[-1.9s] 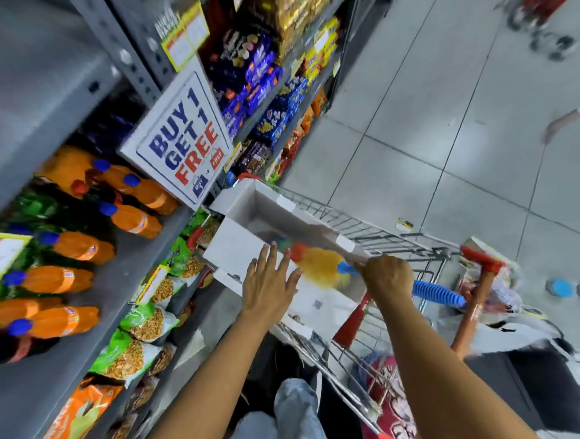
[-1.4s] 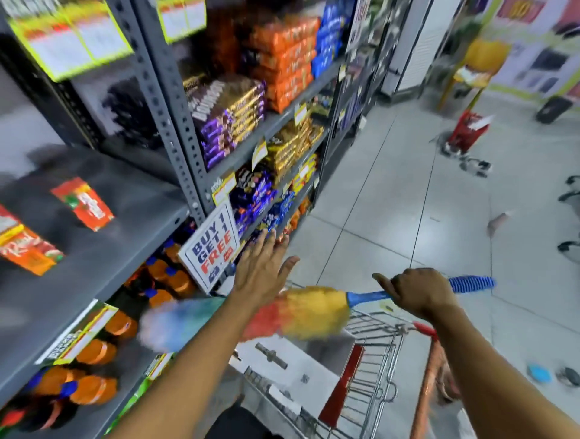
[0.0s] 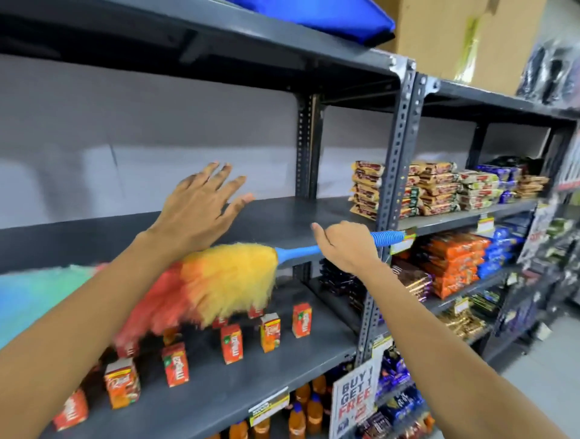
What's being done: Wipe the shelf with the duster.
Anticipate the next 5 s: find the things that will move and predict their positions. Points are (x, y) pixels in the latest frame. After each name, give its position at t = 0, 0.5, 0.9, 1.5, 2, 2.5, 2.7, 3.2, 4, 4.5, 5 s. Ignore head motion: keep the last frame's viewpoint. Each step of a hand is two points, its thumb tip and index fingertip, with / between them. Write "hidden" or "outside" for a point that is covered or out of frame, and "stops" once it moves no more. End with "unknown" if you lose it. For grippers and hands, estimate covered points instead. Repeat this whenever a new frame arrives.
rainbow feather duster with blue handle: (227, 281) (176, 267) (194, 258) (217, 250) (258, 233) (324, 226) (293, 234) (319, 233) (196, 250) (93, 267) outside
left hand: (248, 197)/(243, 172) (166, 250)/(163, 219) (172, 252)/(173, 225) (187, 252)/(186, 224) (231, 246)/(228, 214) (267, 254)/(264, 224) (267, 248)/(262, 219) (288, 250)/(283, 223) (171, 241)/(165, 214) (74, 261)/(67, 232) outside
right hand: (313, 225)/(339, 250) (243, 247)/(272, 262) (254, 256)/(250, 249) (283, 246)/(289, 252) (303, 239)/(311, 242) (363, 239)/(370, 243) (341, 243)/(353, 249) (364, 247)/(375, 249) (259, 259)/(246, 259) (154, 257)/(150, 261) (56, 251)/(77, 247)

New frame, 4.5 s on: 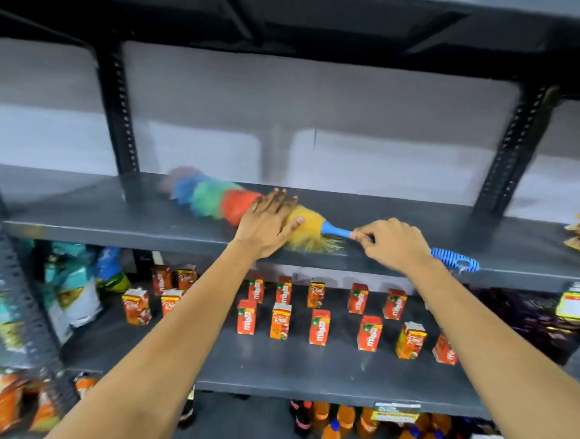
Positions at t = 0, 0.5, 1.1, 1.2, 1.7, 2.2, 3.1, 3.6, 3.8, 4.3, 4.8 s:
rainbow feather duster with blue handle: (308, 226) (249, 207) (233, 224) (265, 225) (521, 254) (413, 238) outside (313, 226) (255, 226) (261, 224) (360, 225)
left hand: (297, 218)/(294, 194) (241, 209)/(233, 188) (232, 192)/(221, 172) (266, 192)/(256, 172) (419, 226)/(417, 202) (396, 216)/(389, 192) (442, 248)/(438, 219) (313, 215)/(306, 190) (264, 213)/(257, 188) (259, 208)/(252, 187) (309, 214)/(304, 190)
right hand: (355, 232)/(347, 234) (290, 207)/(297, 208) (286, 224)/(281, 224) (322, 231)/(316, 232) outside (486, 259)/(479, 262) outside (355, 241)/(350, 243) (309, 232)/(303, 237) (299, 235)/(300, 239) (428, 243)/(426, 243)

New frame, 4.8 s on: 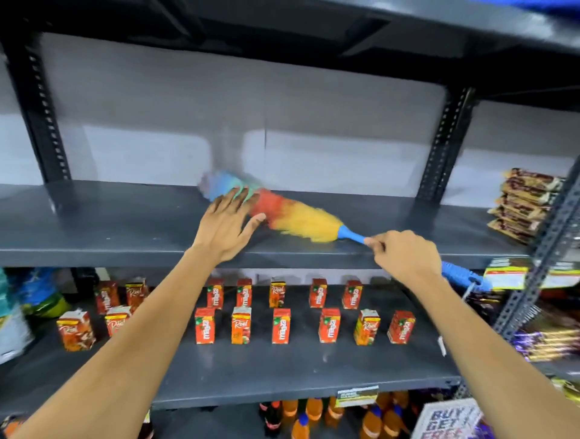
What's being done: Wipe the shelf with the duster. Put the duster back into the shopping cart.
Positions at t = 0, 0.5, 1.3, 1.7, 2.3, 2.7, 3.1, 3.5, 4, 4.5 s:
rainbow feather duster with blue handle: (311, 223) (330, 221) (431, 230) (318, 240) (338, 400) outside outside outside outside outside
left hand: (259, 215)/(254, 191) (299, 212)/(291, 192) (304, 221)/(299, 197) (315, 207)/(310, 184) (383, 289)/(385, 261) (474, 430)/(475, 396) outside outside outside outside
right hand: (373, 235)/(372, 235) (382, 240)/(388, 243) (476, 251)/(496, 260) (382, 258)/(379, 262) (405, 362)/(449, 377) outside outside outside outside outside

